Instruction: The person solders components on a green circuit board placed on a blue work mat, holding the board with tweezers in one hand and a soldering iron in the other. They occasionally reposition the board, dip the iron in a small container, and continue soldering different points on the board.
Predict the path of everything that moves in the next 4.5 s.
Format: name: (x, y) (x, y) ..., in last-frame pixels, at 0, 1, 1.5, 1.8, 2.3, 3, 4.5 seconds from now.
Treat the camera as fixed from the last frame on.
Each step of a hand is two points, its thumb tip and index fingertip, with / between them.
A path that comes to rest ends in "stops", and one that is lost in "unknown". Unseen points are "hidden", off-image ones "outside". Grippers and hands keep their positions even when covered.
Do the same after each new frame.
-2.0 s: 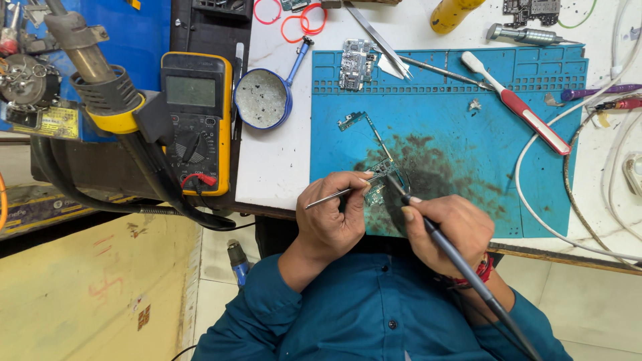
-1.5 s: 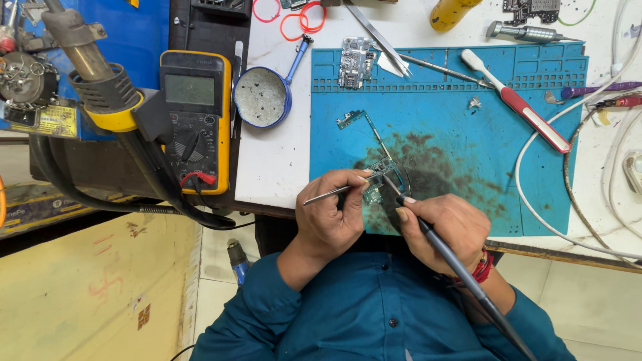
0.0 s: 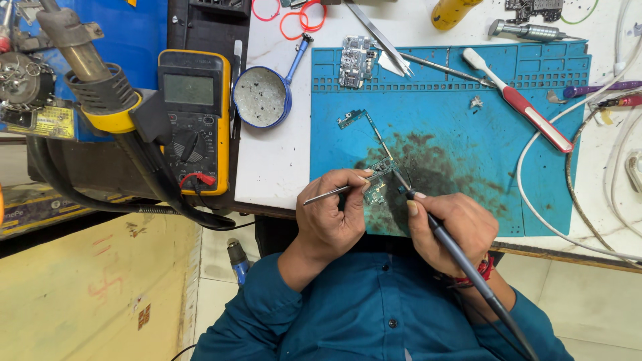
dark grey soldering iron: (443, 236) (450, 227) (448, 227) (446, 229) (447, 214) (457, 207) (442, 227)
metal tweezers: (336, 192) (340, 186) (343, 186) (342, 186) (345, 192) (346, 211) (337, 192)
left hand: (365, 181)/(358, 179) (371, 178)/(365, 174) (373, 177)/(366, 175) (371, 177)/(365, 175) (373, 182)/(365, 177) (370, 190)/(369, 191) (364, 179)/(357, 179)
right hand: (411, 199)/(420, 199) (419, 194)/(430, 195) (416, 194)/(428, 196) (415, 195)/(425, 198) (417, 190)/(436, 181) (425, 187)/(435, 182) (404, 200)/(419, 196)

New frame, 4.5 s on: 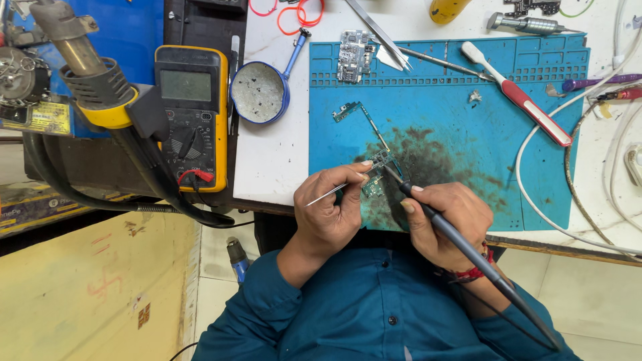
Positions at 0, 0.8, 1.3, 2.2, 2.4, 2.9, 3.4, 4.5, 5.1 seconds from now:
dark grey soldering iron: (441, 223) (440, 222) (435, 227) (436, 225) (430, 228) (433, 225) (434, 223) (404, 185) (451, 198)
metal tweezers: (336, 189) (335, 189) (336, 189) (336, 189) (337, 188) (336, 188) (336, 188) (289, 203) (335, 172)
left hand: (364, 175)/(357, 175) (363, 176)/(357, 176) (364, 174)/(357, 174) (364, 175)/(357, 175) (364, 175)/(357, 175) (363, 175)/(356, 174) (363, 175)/(356, 174) (317, 190)/(309, 180) (365, 163)/(364, 154)
right hand: (403, 196)/(418, 191) (405, 193)/(419, 190) (401, 199)/(413, 195) (403, 197)/(416, 191) (398, 201)/(410, 197) (403, 198)/(415, 194) (405, 195)/(418, 191) (377, 192)/(390, 151) (420, 180)/(431, 163)

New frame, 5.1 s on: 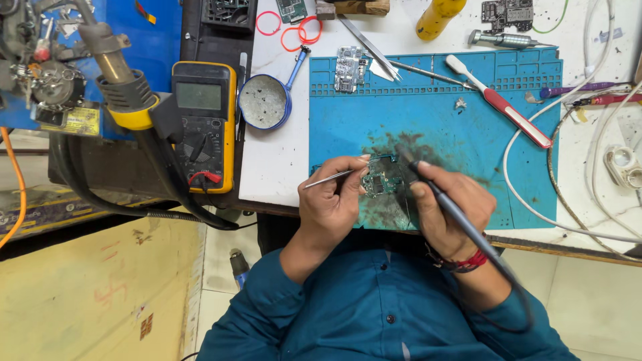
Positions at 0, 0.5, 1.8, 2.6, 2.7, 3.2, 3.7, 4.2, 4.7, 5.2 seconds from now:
dark grey soldering iron: (444, 200) (437, 209) (438, 206) (406, 189) (407, 189) (410, 189) (445, 196) (434, 200) (429, 199) (429, 200)
metal tweezers: (334, 176) (341, 179) (325, 175) (226, 136) (231, 133) (231, 135) (313, 176) (327, 173) stops
left hand: (363, 168)/(362, 160) (363, 171)/(361, 163) (355, 170)/(350, 160) (252, 121)/(245, 115) (255, 116)/(249, 110) (256, 118)/(249, 114) (339, 164)/(336, 160) (355, 163)/(351, 161) stops
right hand: (415, 183)/(425, 167) (409, 187)/(416, 183) (411, 184)/(417, 176) (377, 192)/(392, 153) (377, 192)/(391, 154) (377, 192)/(394, 155) (417, 176)/(430, 159) (406, 184)/(413, 174) (398, 186)/(408, 174) (398, 184)/(408, 174)

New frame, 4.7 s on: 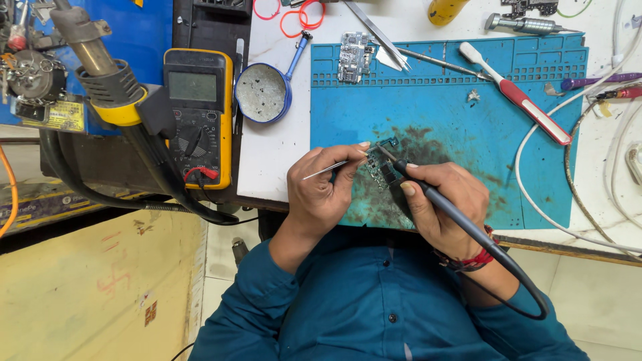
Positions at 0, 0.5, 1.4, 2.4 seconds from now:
metal tweezers: (334, 166) (333, 166) (332, 168) (322, 159)
left hand: (363, 158)/(360, 153) (361, 157)/(358, 153) (359, 158)/(353, 154) (352, 154)/(346, 148)
right hand: (403, 181)/(414, 170) (403, 180)/(414, 170) (416, 178)/(425, 169) (411, 180)/(418, 176)

